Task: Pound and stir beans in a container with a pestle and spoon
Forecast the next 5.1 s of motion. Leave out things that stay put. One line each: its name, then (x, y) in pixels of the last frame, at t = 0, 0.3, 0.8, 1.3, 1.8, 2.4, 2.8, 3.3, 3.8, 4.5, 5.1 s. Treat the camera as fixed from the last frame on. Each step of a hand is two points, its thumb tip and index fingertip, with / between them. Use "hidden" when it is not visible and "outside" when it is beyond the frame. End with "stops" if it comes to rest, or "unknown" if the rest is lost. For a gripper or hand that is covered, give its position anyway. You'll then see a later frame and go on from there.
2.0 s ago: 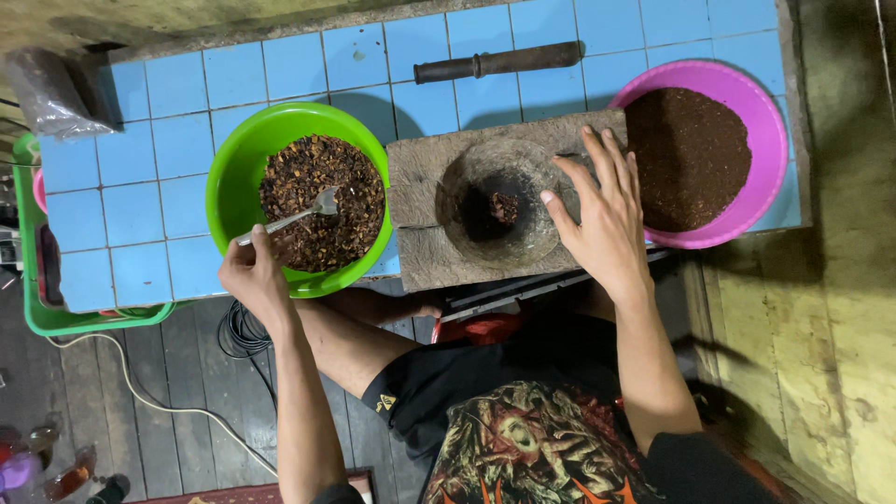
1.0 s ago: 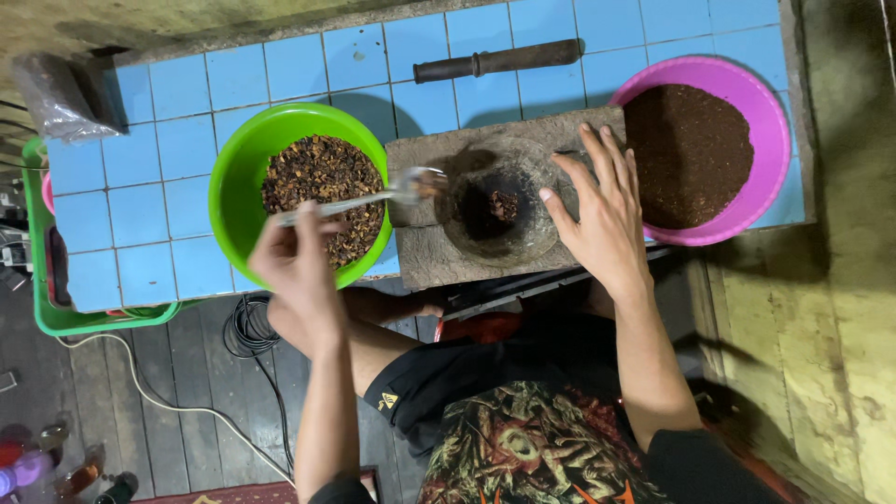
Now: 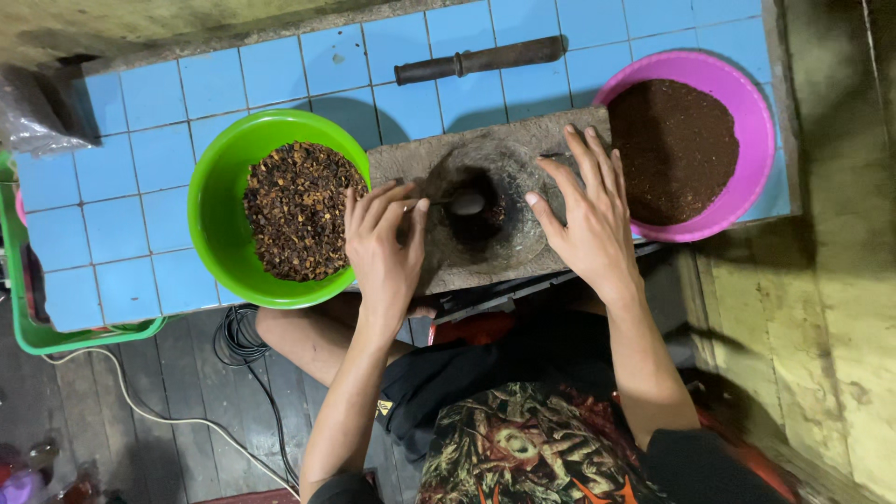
dark rod-shaped pestle: (480, 60) (480, 60) (480, 60) (480, 60) (480, 60) (470, 64) outside outside (608, 160) (553, 199) (521, 203)
left hand: (428, 201)/(423, 206) (423, 202)/(406, 181) (420, 200)/(405, 182) (351, 169)/(368, 164) (387, 74)/(382, 60) (411, 97)/(414, 69) (414, 24)/outside outside (669, 212)/(685, 116) (433, 226)/(357, 165) (409, 204)/(416, 194)
right hand: (526, 195)/(539, 165) (527, 195)/(539, 165) (525, 192)/(540, 164) (562, 167)/(563, 140) (520, 29)/(516, 3) (507, 74)/(500, 51) (551, 14)/outside (546, 110)/(568, 82) (547, 181)/(560, 92) (524, 158)/(544, 207) (518, 164)/(534, 203)

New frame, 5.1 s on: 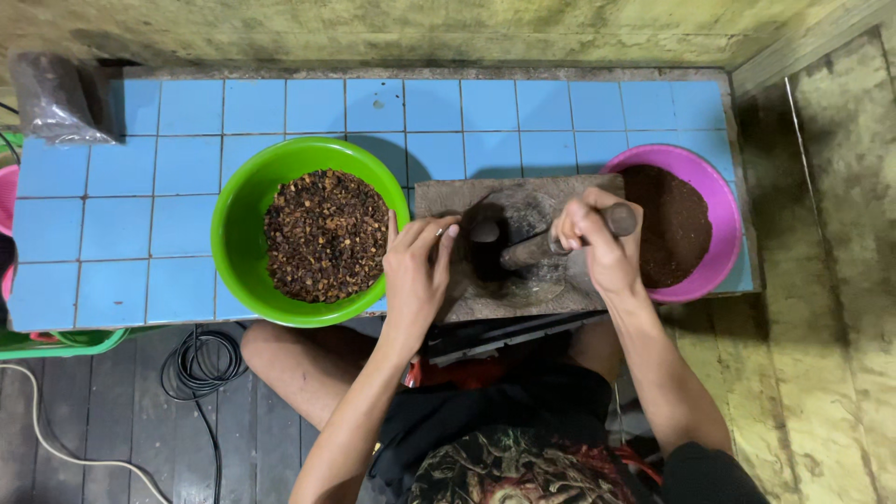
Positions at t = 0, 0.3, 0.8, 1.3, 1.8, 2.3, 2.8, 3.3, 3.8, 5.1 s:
dark rod-shaped pestle: (563, 239) (567, 244) (585, 238) (562, 240) (546, 243) (571, 240) (552, 243) (531, 263) (556, 257) (585, 261)
left hand: (459, 230)/(465, 222) (450, 228)/(462, 210) (443, 225)/(455, 210) stops
right hand: (571, 204)/(576, 240) (606, 205)/(608, 241) (625, 210)/(639, 250) (576, 207)/(584, 243) (543, 213)/(557, 250) (601, 213)/(608, 239) (556, 211)/(567, 248) (511, 248)/(532, 286) (565, 238)/(572, 256) (641, 245)/(641, 281)

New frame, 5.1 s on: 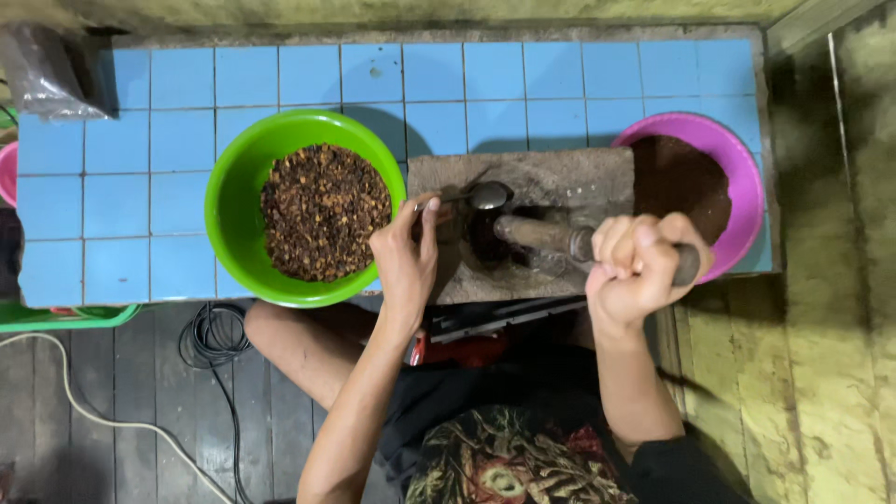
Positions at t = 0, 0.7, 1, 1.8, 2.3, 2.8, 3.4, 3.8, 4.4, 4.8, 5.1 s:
dark rod-shaped pestle: (584, 245) (588, 245) (551, 253) (564, 245) (564, 235) (586, 240) (560, 227) (547, 236) (552, 237) (571, 235) (552, 241)
right hand: (644, 229)/(643, 268) (657, 233)/(655, 271) (560, 240)/(573, 282) (603, 229)/(604, 261) (602, 215)/(599, 244) (645, 230)/(641, 264) (584, 206)/(590, 238) (555, 213)/(567, 249) (573, 213)/(582, 249) (612, 215)/(617, 248) (575, 218)/(580, 253)

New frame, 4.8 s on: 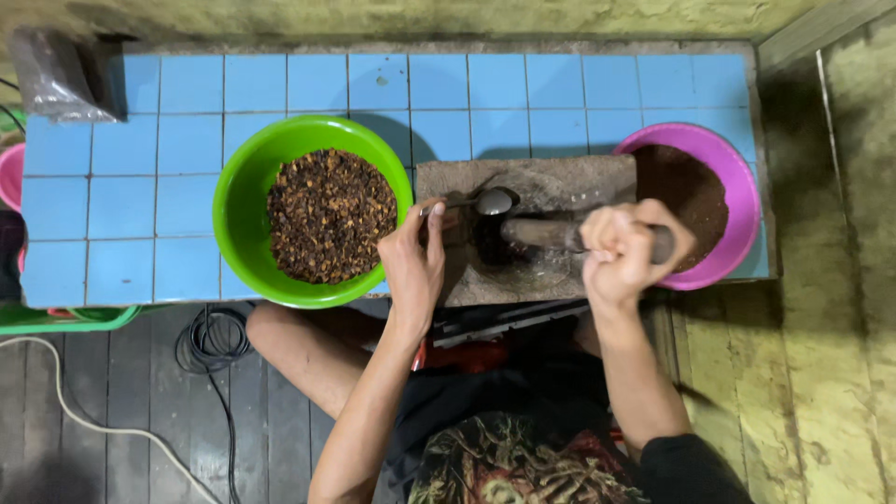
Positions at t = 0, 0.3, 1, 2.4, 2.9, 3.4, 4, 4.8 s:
dark rod-shaped pestle: (577, 237) (558, 243) (559, 242) (560, 244) (610, 248) (575, 241) (564, 237) (587, 231)
right hand: (617, 217)/(621, 250) (580, 220)/(586, 255) (580, 223)/(585, 260) (588, 222)/(592, 257) (690, 245)/(679, 256) (606, 221)/(612, 245) (593, 211)/(596, 245) (643, 205)/(644, 238)

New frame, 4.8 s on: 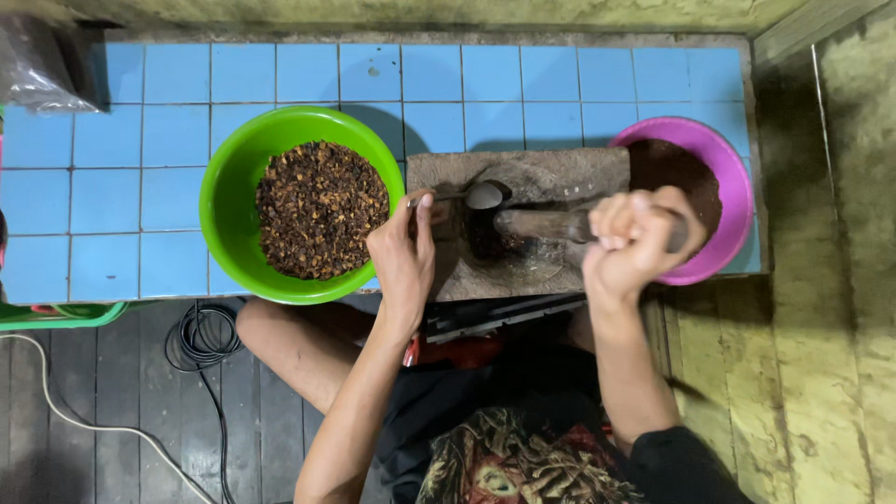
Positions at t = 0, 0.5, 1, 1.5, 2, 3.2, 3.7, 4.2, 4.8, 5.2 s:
dark rod-shaped pestle: (581, 227) (557, 210) (558, 225) (581, 219) (546, 233) (567, 232) (531, 238) (534, 242) (555, 258) (540, 249)
right hand: (637, 201)/(639, 234) (584, 164)/(589, 202) (599, 211)/(600, 232) (621, 200)/(629, 231) (555, 214)/(566, 250) (587, 230)/(609, 267) (531, 216)/(533, 250) (530, 233)/(544, 270) (563, 242)/(575, 281) (535, 238)/(547, 274)

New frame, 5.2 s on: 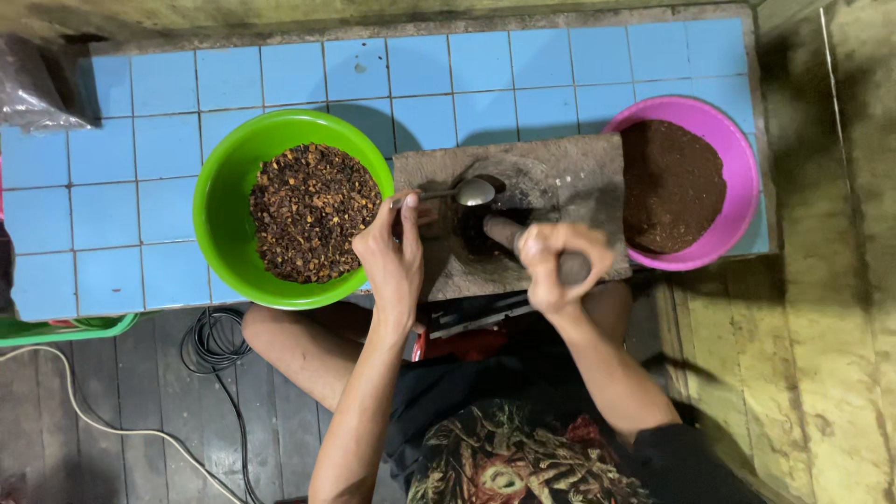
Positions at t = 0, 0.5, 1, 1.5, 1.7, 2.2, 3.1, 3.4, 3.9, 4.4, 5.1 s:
metal spoon: (438, 195) (443, 197) (460, 205) (456, 214) (460, 216) (481, 221) hidden hidden hidden hidden (473, 246)
dark rod-shaped pestle: (528, 245) (644, 222) (638, 221) stops
left hand: (413, 198)/(424, 194) (417, 200)/(424, 200) (416, 215)/(432, 217) (414, 222)/(424, 220) (437, 221)/(443, 218) (472, 227)/(473, 219) (478, 232)/(479, 222) (481, 222)/(498, 214) (473, 238)/(473, 226) (472, 239)/(477, 223) (466, 247)/(466, 244)
right hand: (522, 234)/(536, 270) (779, 194)/(761, 229) (755, 188)/(742, 217) (762, 188)/(749, 215) stops

